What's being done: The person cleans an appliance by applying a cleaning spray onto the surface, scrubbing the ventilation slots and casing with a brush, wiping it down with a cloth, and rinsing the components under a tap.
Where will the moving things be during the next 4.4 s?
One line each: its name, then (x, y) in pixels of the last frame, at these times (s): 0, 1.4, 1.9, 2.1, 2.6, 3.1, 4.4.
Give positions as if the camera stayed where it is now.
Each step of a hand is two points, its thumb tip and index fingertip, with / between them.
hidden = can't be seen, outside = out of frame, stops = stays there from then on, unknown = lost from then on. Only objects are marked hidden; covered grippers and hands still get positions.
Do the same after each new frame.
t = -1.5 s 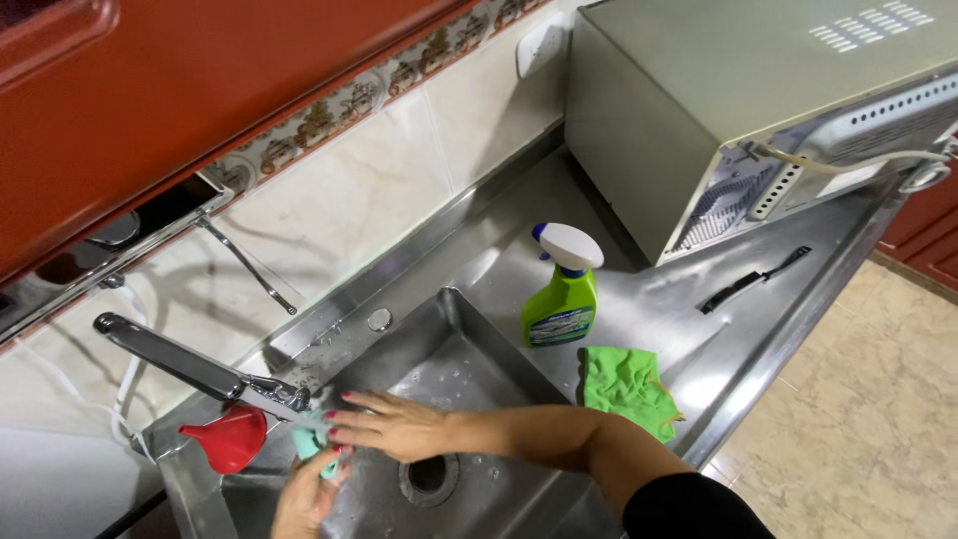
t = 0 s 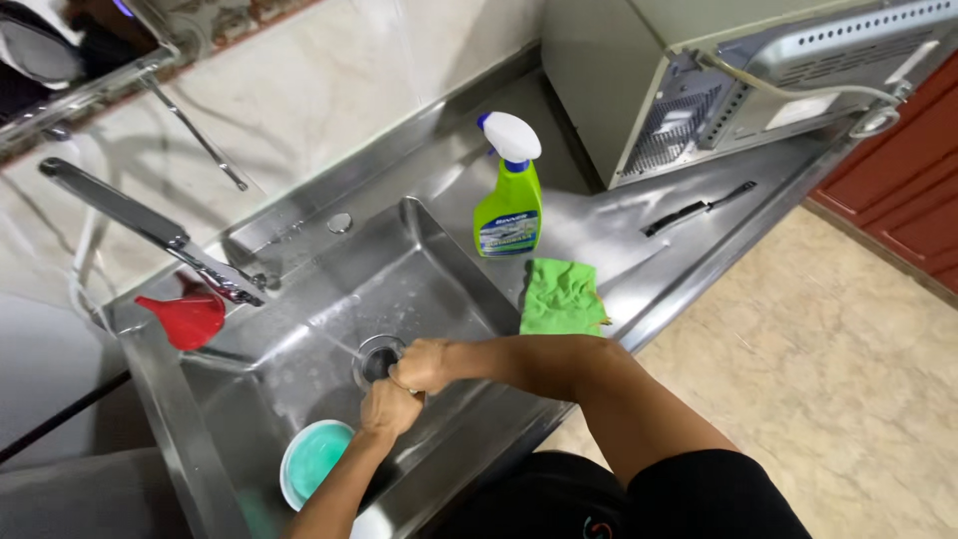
mint green cloth: hidden (449, 380) (558, 297) (573, 283) stops
black narrow brush: (699, 208) (696, 202) (688, 232) (685, 270) (478, 311) (371, 354) (307, 314)
left hand: (417, 387)/(406, 395) (458, 387)/(439, 382) (559, 319)/(531, 274) (564, 321)/(551, 279) (427, 349)/(424, 345) (331, 390)/(332, 389) (287, 317)/(290, 312)
right hand: (420, 380)/(422, 379) (665, 203)/(688, 218) (676, 236)/(678, 247) (637, 289)/(637, 289) (459, 366)/(460, 365) (348, 376)/(340, 366) (291, 308)/(308, 302)

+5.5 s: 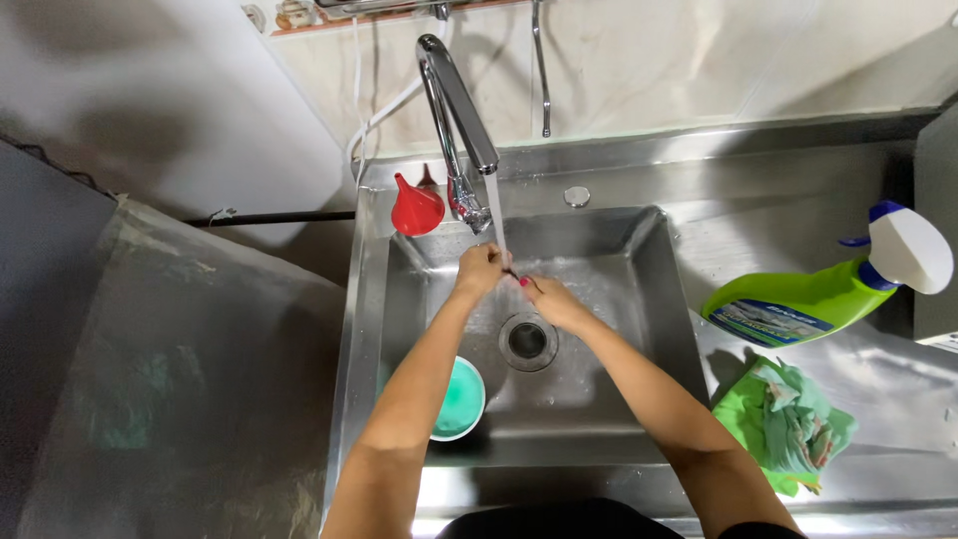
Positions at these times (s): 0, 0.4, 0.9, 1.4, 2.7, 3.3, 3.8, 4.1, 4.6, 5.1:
black narrow brush: (518, 279) (523, 280) (523, 298) (519, 301) (517, 288) (531, 318) (526, 300) (566, 303) (617, 348) (693, 373)
chrome faucet handle: (472, 210) (472, 210) (472, 210) (472, 210) (472, 210) (472, 210) (472, 210) (453, 198) (458, 196) (463, 219)
left hand: (506, 259)/(509, 257) (490, 247)/(487, 246) (505, 265)/(505, 271) (507, 268)/(501, 263) (507, 264)/(510, 262) (485, 248)/(496, 254) (479, 234)/(468, 222) (473, 219)/(471, 210) (480, 226)/(483, 222) (560, 413)/(560, 383)
right hand: (520, 278)/(519, 297) (526, 279)/(526, 304) (520, 279)/(513, 301) (517, 281)/(512, 292) (512, 272)/(516, 287) (518, 293)/(520, 308) (521, 298)/(521, 301) (571, 317)/(577, 303) (638, 359)/(637, 348) (739, 378)/(742, 386)

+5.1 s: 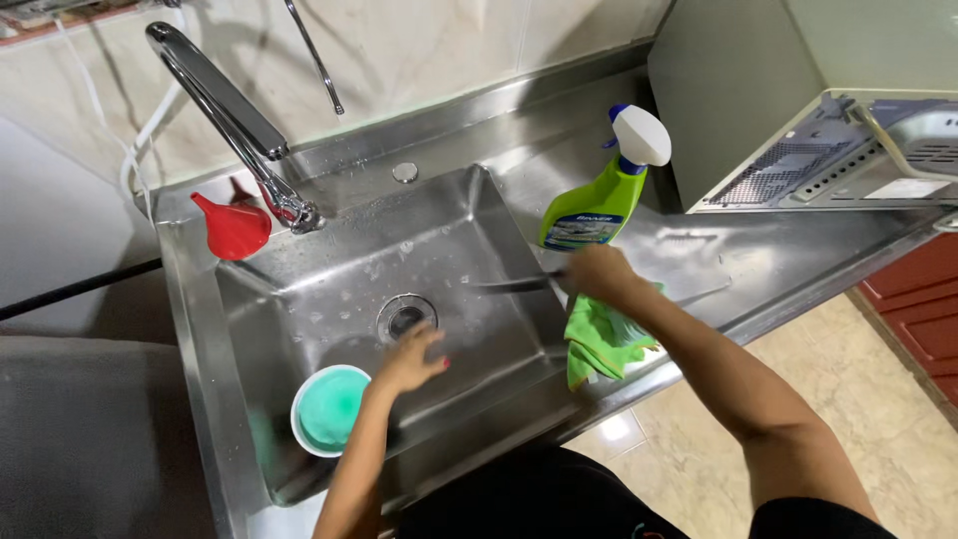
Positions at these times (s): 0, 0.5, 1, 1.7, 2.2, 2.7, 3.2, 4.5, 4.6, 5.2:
black narrow brush: (539, 280) (542, 293) (574, 318) (687, 252) (675, 252) (677, 254) (680, 250) (678, 252) (677, 253) (663, 261)
green spray bottle: (602, 195) (602, 195) (602, 195) (578, 205) (562, 196) (648, 84) (690, 51) (819, 8) (835, 4) outside
left hand: (448, 359)/(441, 334) (421, 383)/(413, 361) (425, 331)/(411, 297) (664, 155)/(604, 135) (630, 146)/(627, 125) (807, 11)/outside outside outside outside outside
right hand: (571, 269)/(575, 275) (570, 292)/(571, 287) (614, 334)/(613, 338) (703, 269)/(700, 265) (695, 268)/(692, 265) (700, 270)/(696, 267) (704, 267)/(697, 263) (704, 267)/(696, 268) (703, 265)/(695, 268) (687, 270)/(679, 275)

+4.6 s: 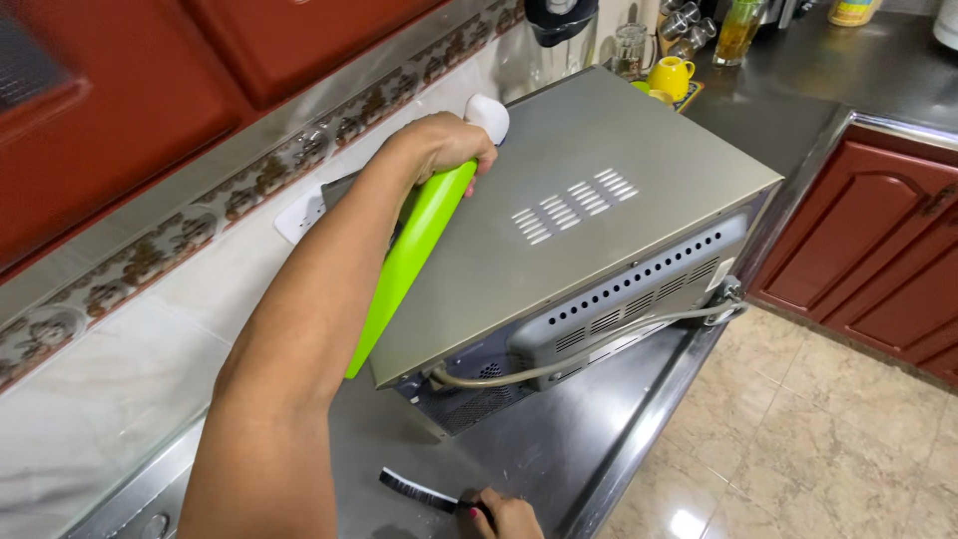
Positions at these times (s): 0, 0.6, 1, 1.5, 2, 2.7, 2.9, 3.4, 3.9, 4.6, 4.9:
green spray bottle: (419, 240) (490, 194) (522, 181) (486, 198) (302, 317) (242, 370) (224, 413) (281, 408) (358, 321) (385, 354) (447, 315)
left hand: (478, 172)/(473, 172) (554, 143)/(551, 137) (586, 130)/(577, 122) (552, 128)/(546, 124) (369, 239)/(367, 236) (298, 290)/(299, 288) (289, 334)/(292, 323) (342, 330)/(347, 320) (416, 243)/(416, 236) (472, 292)/(473, 285) (536, 249)/(540, 246)

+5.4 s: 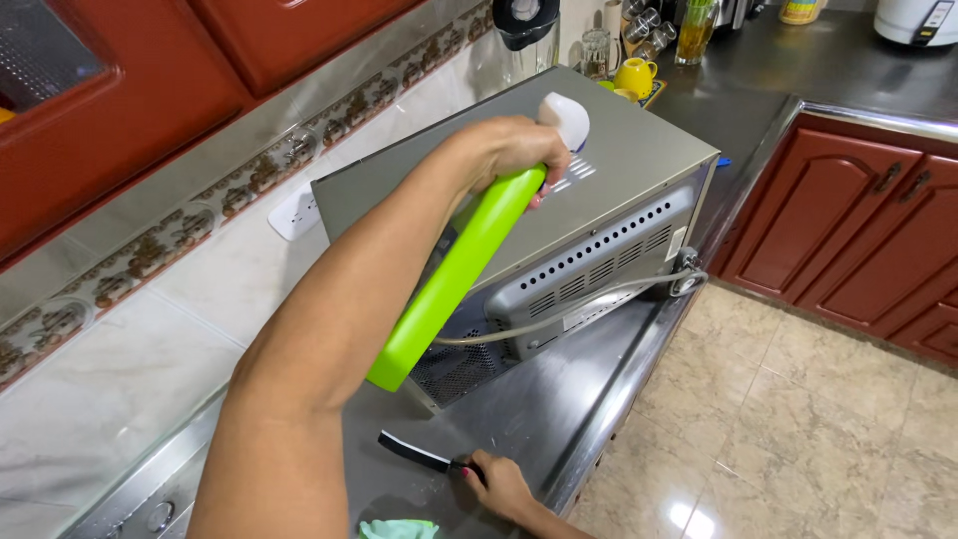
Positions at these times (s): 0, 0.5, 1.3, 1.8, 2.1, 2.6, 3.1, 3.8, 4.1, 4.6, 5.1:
black narrow brush: (433, 461) (431, 463) (452, 486) (416, 493) (402, 497) (388, 505) (422, 495) (529, 417) (529, 418) (505, 397) (448, 295)
green spray bottle: (473, 252) (296, 392) (274, 435) stops
left hand: (547, 184)/(549, 181) (342, 334)/(367, 293) (264, 405)/(246, 392) (365, 512)/(355, 494) (406, 492)/(409, 485) (413, 513)/(405, 498) (422, 488)/(433, 479) (519, 422)/(520, 428) (518, 418)/(516, 423) (502, 386)/(506, 389) (461, 305)/(454, 307)
right hand: (464, 468)/(464, 464) (458, 469)/(451, 457) (468, 488)/(467, 496) (442, 499)/(446, 503) (448, 522)/(430, 494) (604, 439)/(562, 427) (639, 144)/(603, 130) (609, 120)/(562, 118) (599, 118)/(550, 119) (601, 113)/(555, 118) (566, 121)/(519, 125)

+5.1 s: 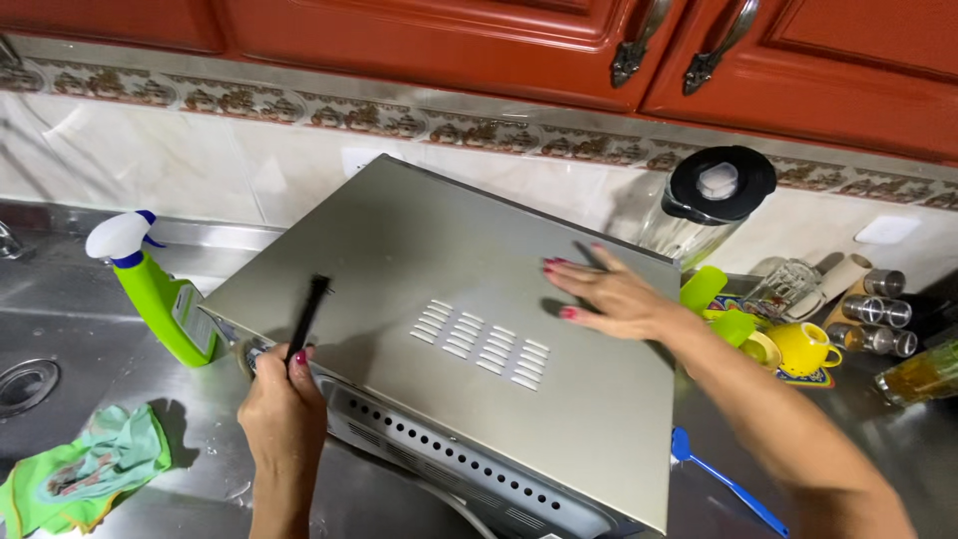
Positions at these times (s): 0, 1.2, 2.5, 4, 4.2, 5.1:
black narrow brush: (299, 338) (301, 329) (194, 433) (250, 435) (255, 433) (223, 474)
left hand: (295, 358)/(293, 352) (302, 350)/(300, 349) (190, 427)/(198, 421) (247, 428)/(258, 432) (252, 430)/(260, 436) (218, 466)/(226, 468)
right hand: (563, 318)/(539, 275) (449, 312)/(432, 263) (361, 316)/(346, 274) (378, 385)/(320, 354) (439, 449)/(377, 394) (494, 507)/(428, 416)

